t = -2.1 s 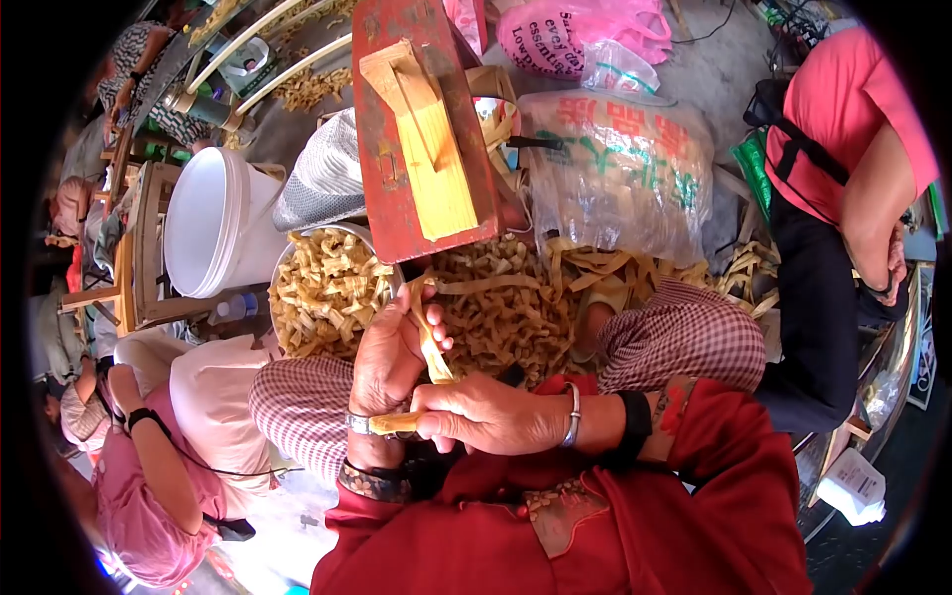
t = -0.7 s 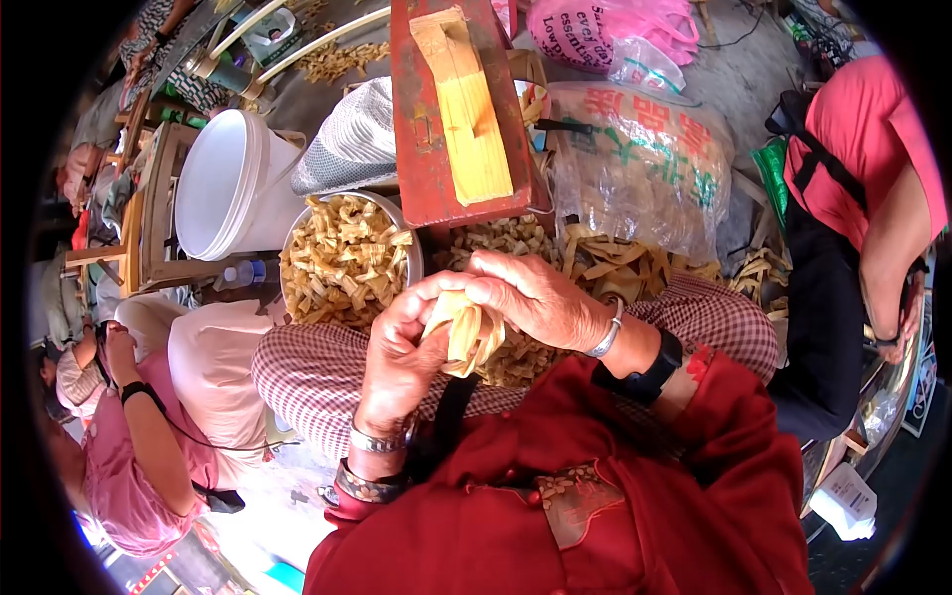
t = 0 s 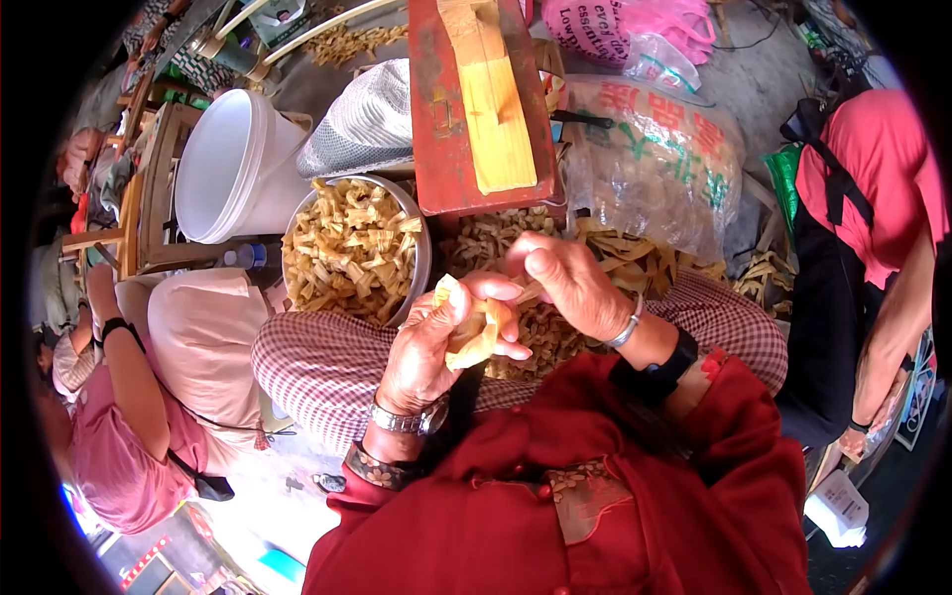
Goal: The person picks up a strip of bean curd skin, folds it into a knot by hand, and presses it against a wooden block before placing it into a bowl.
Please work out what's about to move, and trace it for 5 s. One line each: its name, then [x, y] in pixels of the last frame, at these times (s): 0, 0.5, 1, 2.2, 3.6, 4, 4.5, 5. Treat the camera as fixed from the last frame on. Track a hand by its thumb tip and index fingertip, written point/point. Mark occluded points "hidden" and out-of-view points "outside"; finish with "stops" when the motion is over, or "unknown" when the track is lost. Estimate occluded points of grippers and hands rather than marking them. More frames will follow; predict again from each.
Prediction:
long yellow bean curd skin strip: [473, 327] [455, 302] [465, 286] [473, 185] [460, 339] [471, 320] [476, 331] [453, 307]
left hand: [450, 284]/[509, 290] [393, 281]/[449, 298] [479, 288]/[483, 290] [437, 193]/[440, 203] [438, 324]/[444, 282] [490, 345]/[468, 273] [435, 292]/[496, 287] [385, 287]/[449, 284]
right hand: [521, 257]/[520, 274] [507, 287]/[506, 287] [490, 313]/[507, 311] [523, 210]/[534, 210] [475, 313]/[469, 296] [488, 298]/[481, 291] [496, 278]/[495, 265] [503, 301]/[509, 302]

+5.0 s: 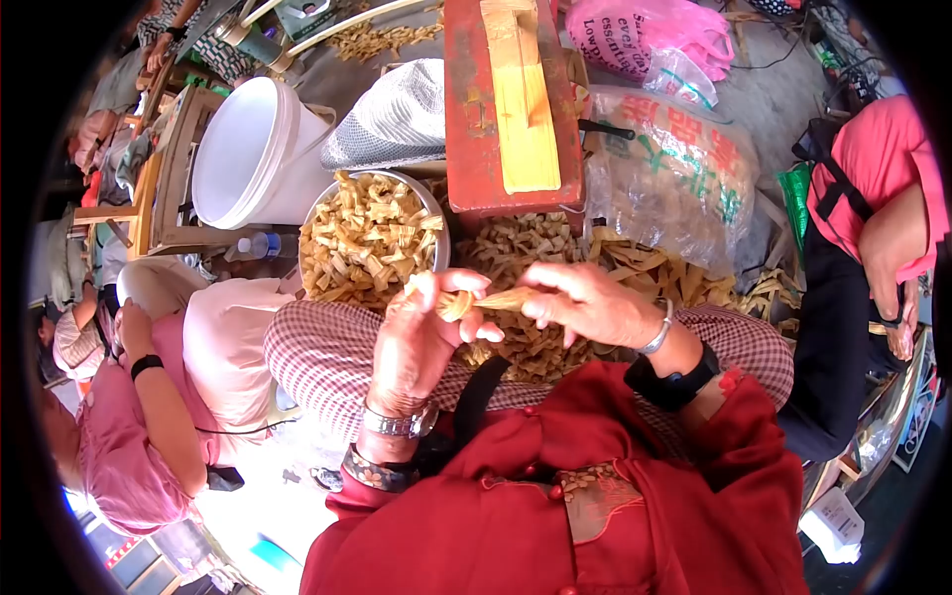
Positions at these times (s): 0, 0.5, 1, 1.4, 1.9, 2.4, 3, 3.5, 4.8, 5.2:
long yellow bean curd skin strip: [479, 302] [482, 297] [520, 78] [495, 206] [471, 334] [485, 294] [495, 322] [503, 319] [459, 287] [511, 96]
left hand: [415, 277]/[477, 279] [443, 284]/[449, 278] [471, 64]/[483, 73] [479, 211]/[473, 209] [482, 260]/[502, 265] [473, 306]/[472, 296] [502, 327]/[498, 280] [475, 286]/[509, 268] [416, 270]/[424, 266] [460, 81]/[477, 83]
right hand: [527, 299]/[531, 302] [533, 304]/[553, 304] [596, 79]/[617, 99] [542, 219]/[559, 218] [476, 373]/[482, 362] [496, 292]/[485, 303] [513, 300]/[499, 300] [526, 271]/[508, 260] [521, 299]/[545, 306] [587, 106]/[614, 126]

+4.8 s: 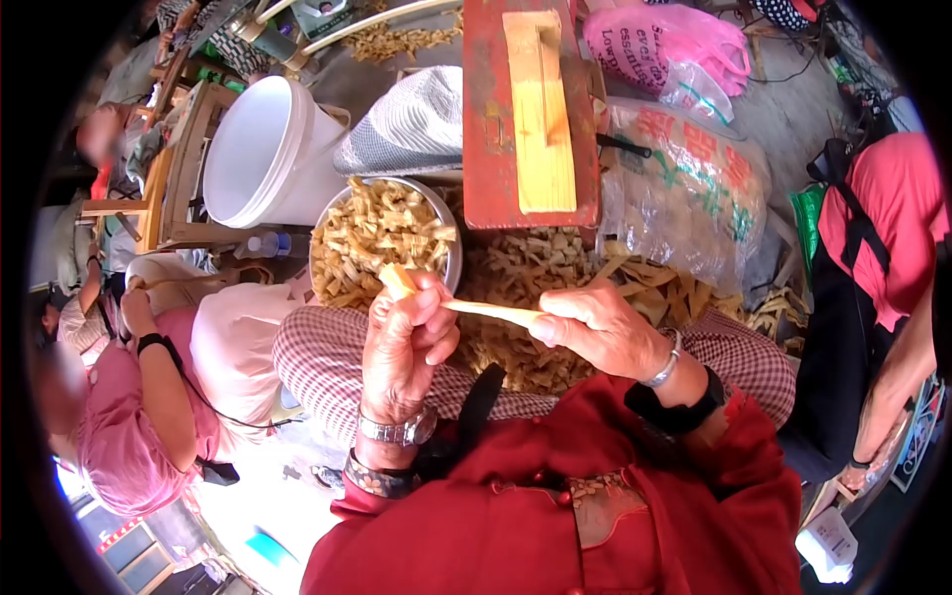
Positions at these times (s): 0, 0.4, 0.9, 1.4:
long yellow bean curd skin strip: [473, 308] [535, 121] [495, 253] [472, 356]
left hand: [431, 290]/[438, 285] [483, 103]/[500, 105] [505, 244]/[500, 244] [496, 286]/[510, 295]
right hand: [535, 324]/[557, 329] [611, 135]/[637, 154] [535, 279]/[554, 274] [485, 396]/[502, 386]

